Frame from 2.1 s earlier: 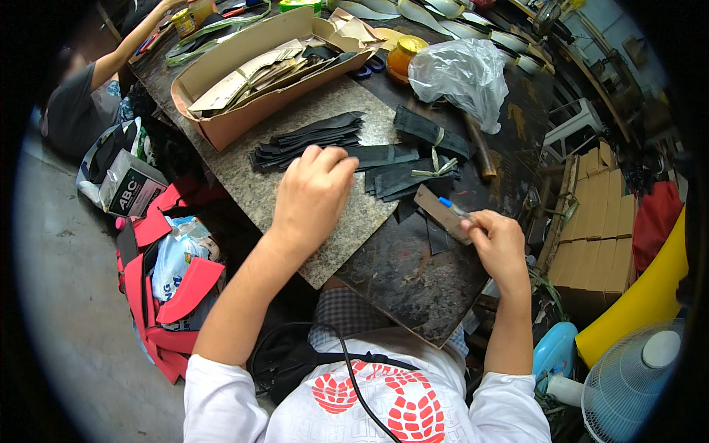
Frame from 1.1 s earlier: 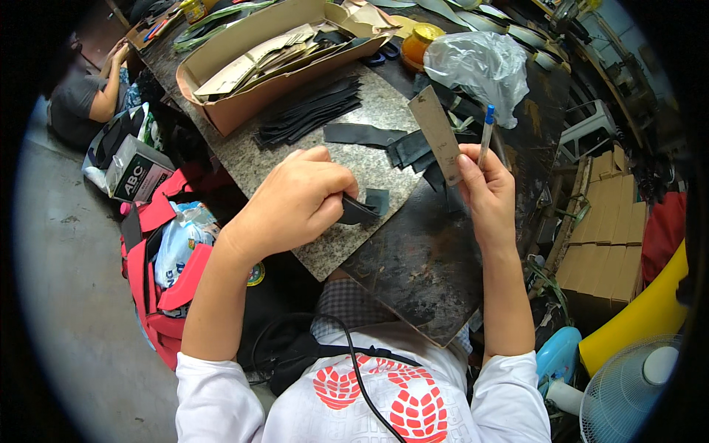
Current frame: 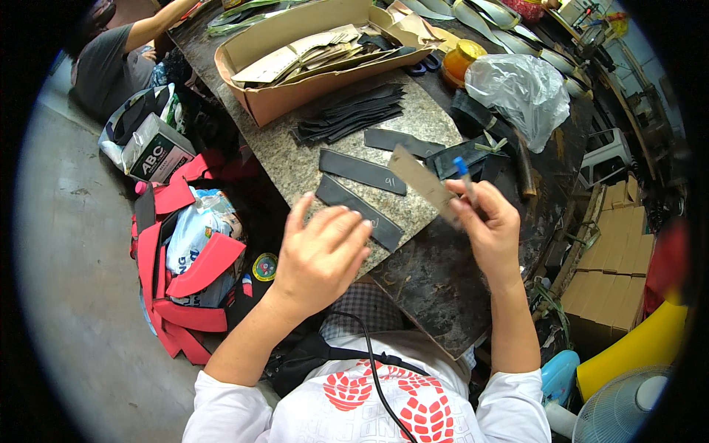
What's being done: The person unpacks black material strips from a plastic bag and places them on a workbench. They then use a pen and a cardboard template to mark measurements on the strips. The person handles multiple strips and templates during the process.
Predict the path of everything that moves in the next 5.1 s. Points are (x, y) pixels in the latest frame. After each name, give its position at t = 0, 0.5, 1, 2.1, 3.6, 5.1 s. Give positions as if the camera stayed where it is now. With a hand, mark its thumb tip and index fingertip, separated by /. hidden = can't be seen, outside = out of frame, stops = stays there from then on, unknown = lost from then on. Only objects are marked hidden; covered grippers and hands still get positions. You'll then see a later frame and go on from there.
blue-capped ballpoint pen: (468, 183) (358, 210) (472, 170) (392, 228) (439, 217) (449, 199)
cardboard template: (425, 185) (358, 211) (357, 209) (358, 210) (359, 210) (416, 182)
black material strip: (360, 213) (351, 199) (484, 190) stops
left hand: (356, 241)/(357, 224) (353, 229)/(337, 197) (350, 219)/(334, 183) (357, 228)/(339, 192) (375, 232)/(340, 193) (351, 228)/(346, 205)
right hand: (454, 201)/(448, 185) (381, 223)/(374, 207) (453, 185)/(448, 176) (396, 240)/(399, 224) (394, 229)/(400, 227) (444, 210)/(439, 190)

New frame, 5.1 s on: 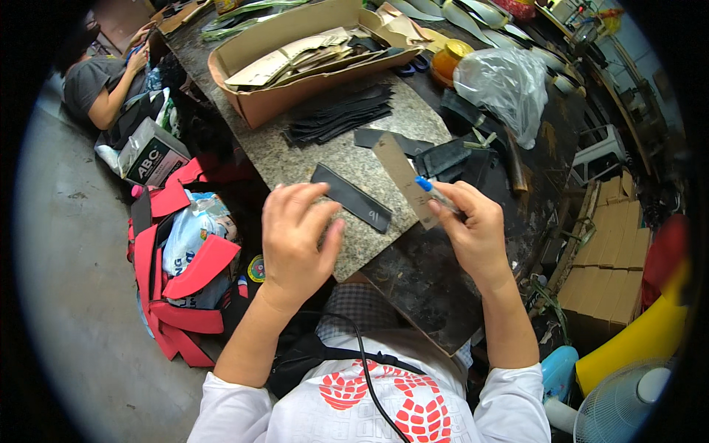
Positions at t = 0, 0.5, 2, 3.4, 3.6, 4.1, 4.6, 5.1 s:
blue-capped ballpoint pen: (439, 196) (378, 196) (404, 237) (492, 186) (471, 180) (452, 183) (371, 222) (473, 176)
cardboard template: (405, 179) (364, 194) (357, 193) (477, 159) (439, 156) (415, 161) (359, 191) (368, 199)
black material strip: (351, 198) (353, 206) (455, 166) stops
black material strip: (397, 142) (397, 142) (397, 142) (375, 173) (376, 173) (365, 200) (351, 199) (366, 202)
left hand: (342, 226)/(337, 204) (345, 216)/(329, 180) (366, 216)/(339, 179) (349, 200)/(372, 188) (357, 202)/(380, 178) (346, 225)/(356, 200) (354, 221)/(343, 183) (376, 217)/(344, 185)
right hand: (434, 207)/(428, 187) (388, 209)/(377, 187) (375, 227)/(381, 220) (481, 188)/(483, 179) (453, 188)/(450, 182) (431, 198)/(431, 172) (391, 224)/(380, 197) (435, 183)/(425, 180)

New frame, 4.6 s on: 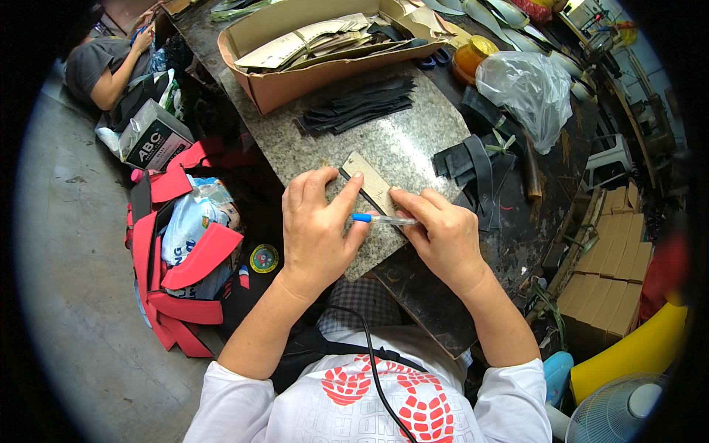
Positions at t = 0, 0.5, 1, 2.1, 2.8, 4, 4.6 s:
blue-capped ballpoint pen: (384, 219) (494, 180) (473, 186) (375, 211) (509, 178) (500, 206) (474, 195)
cardboard template: (373, 186) (382, 195) (380, 195) (378, 196) (509, 160) (457, 169) (431, 174)
black material strip: (364, 194) (380, 198) (380, 198) (380, 198) hidden hidden hidden
black material strip: hidden hidden hidden hidden (454, 144) (406, 220) (401, 215)
black material strip: hidden hidden hidden hidden (453, 147) (373, 162) (373, 162)
black material strip: hidden hidden hidden hidden (457, 151) (382, 172) (382, 172)
left hand: (366, 217)/(357, 177) (390, 214)/(359, 179) (390, 210)/(368, 165) (354, 190)/(356, 158) (430, 154)/(441, 128) (388, 250)/(411, 208) (377, 221)/(383, 198)
right hand: (404, 221)/(395, 194) (455, 184)/(444, 180) (427, 193)/(431, 196) (392, 228)/(403, 214) (502, 180)/(505, 182) (464, 195)/(468, 170) (444, 191)/(444, 175)

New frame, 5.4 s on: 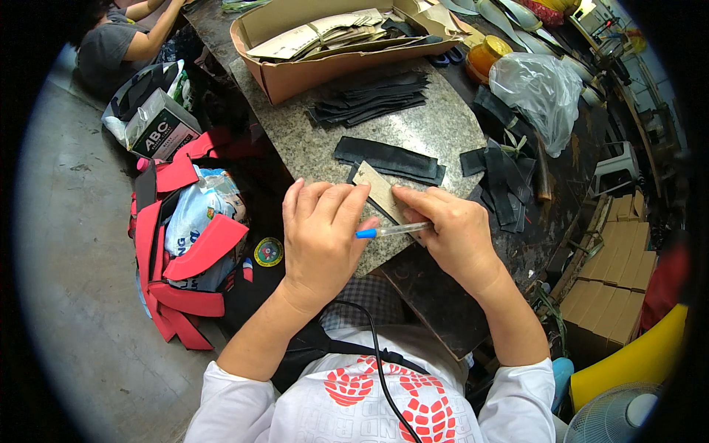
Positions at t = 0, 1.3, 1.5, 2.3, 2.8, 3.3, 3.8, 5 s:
blue-capped ballpoint pen: (393, 230) (500, 174) (510, 198) (504, 202) (473, 234) (435, 277) (392, 202) (381, 213)
black material strip: (374, 203) (392, 202) (392, 202) (392, 202) (392, 203) (392, 203) (392, 203) (491, 167)
black material strip: (385, 156) (385, 156) (385, 156) (385, 156) (385, 156) (385, 156) (385, 156) (365, 198)
left hand: (369, 221)/(366, 188) (390, 217)/(365, 177) (389, 220)/(365, 177) (397, 223)/(368, 178) (396, 220)/(369, 176) (396, 219)/(368, 177) (378, 204)/(365, 174) (355, 219)/(350, 193)
right hand: (412, 219)/(398, 193) (465, 187)/(459, 190) (476, 188)/(460, 196) (464, 190)/(457, 199) (419, 215)/(428, 214) (400, 246)/(412, 241) (407, 222)/(417, 208) (405, 215)/(393, 189)

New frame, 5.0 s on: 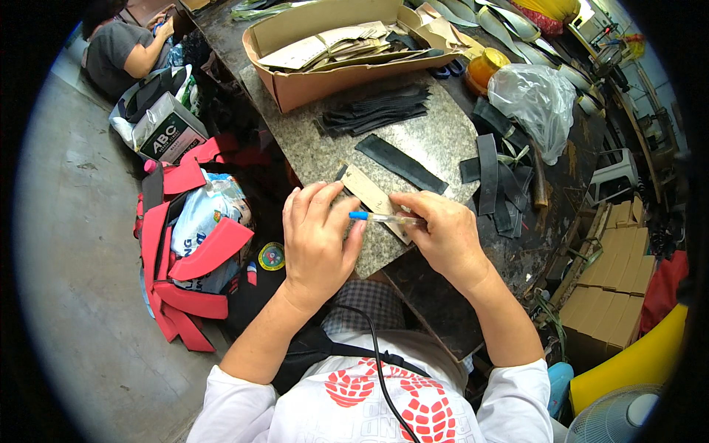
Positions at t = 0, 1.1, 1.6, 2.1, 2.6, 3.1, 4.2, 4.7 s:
blue-capped ballpoint pen: (383, 218) (477, 195) (462, 202) (438, 255) (373, 231) (498, 177) (379, 218) (501, 202)
cardboard template: (376, 202) (377, 206) (375, 205) (374, 202) (372, 203) (490, 158) (380, 198) (385, 203)
black material strip: (369, 204) (374, 202) (374, 202) (374, 202) (370, 201) (487, 166) stops
black material strip: (401, 163) (401, 163) (401, 163) (401, 163) (401, 163) (409, 168) (374, 194) (383, 201)
left hand: (358, 224)/(355, 198) (384, 227)/(355, 183) (389, 227)/(356, 185) (388, 227)/(355, 185) (358, 206)/(350, 182) (413, 183)/(436, 160) (374, 220)/(364, 180) (384, 221)/(366, 169)
right hand: (407, 221)/(395, 196) (432, 203)/(439, 207) (410, 211)/(419, 214) (392, 242)/(405, 242) (399, 231)/(400, 212) (500, 185)/(503, 173) (406, 226)/(396, 195) (470, 190)/(459, 190)

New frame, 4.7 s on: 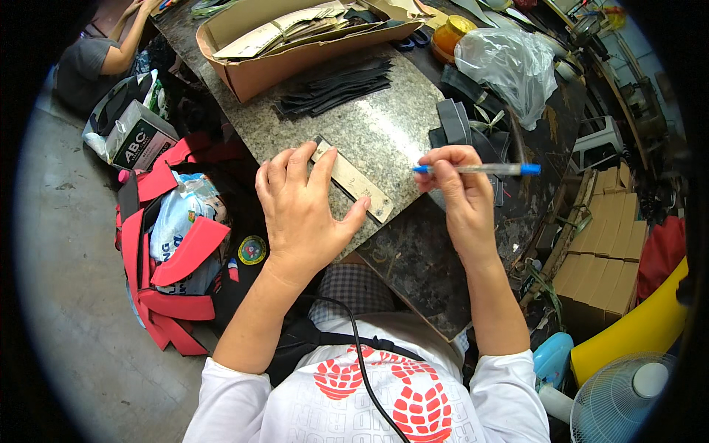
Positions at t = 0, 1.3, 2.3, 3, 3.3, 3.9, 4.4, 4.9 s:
blue-capped ballpoint pen: (476, 169) (438, 163) (377, 212) (498, 151) (480, 144) (461, 126) (431, 104) (416, 84)
cardboard template: (353, 182) (351, 180) (377, 211) (486, 161) (472, 162) (450, 149) (427, 126) (416, 99)
black material strip: (350, 182) (350, 182) (374, 206) (452, 147) (436, 157) (404, 169) (392, 171) (392, 171)
black material strip: (438, 137) (438, 137) (438, 137) (418, 158) (411, 165) (371, 173) (368, 157) (360, 156)
left hand: (355, 201)/(330, 149) (357, 202)/(329, 151) (358, 191)/(378, 149) (430, 139)/(443, 105) (394, 158)/(408, 123) (331, 197)/(338, 176) (326, 158)/(325, 151) (314, 158)/(312, 154)
right hand: (442, 159)/(430, 160) (410, 170)/(399, 182) (383, 222)/(398, 204) (491, 169)/(495, 167) (478, 165)/(483, 162) (454, 148)/(457, 143) (438, 127)/(448, 121) (426, 103)/(439, 99)

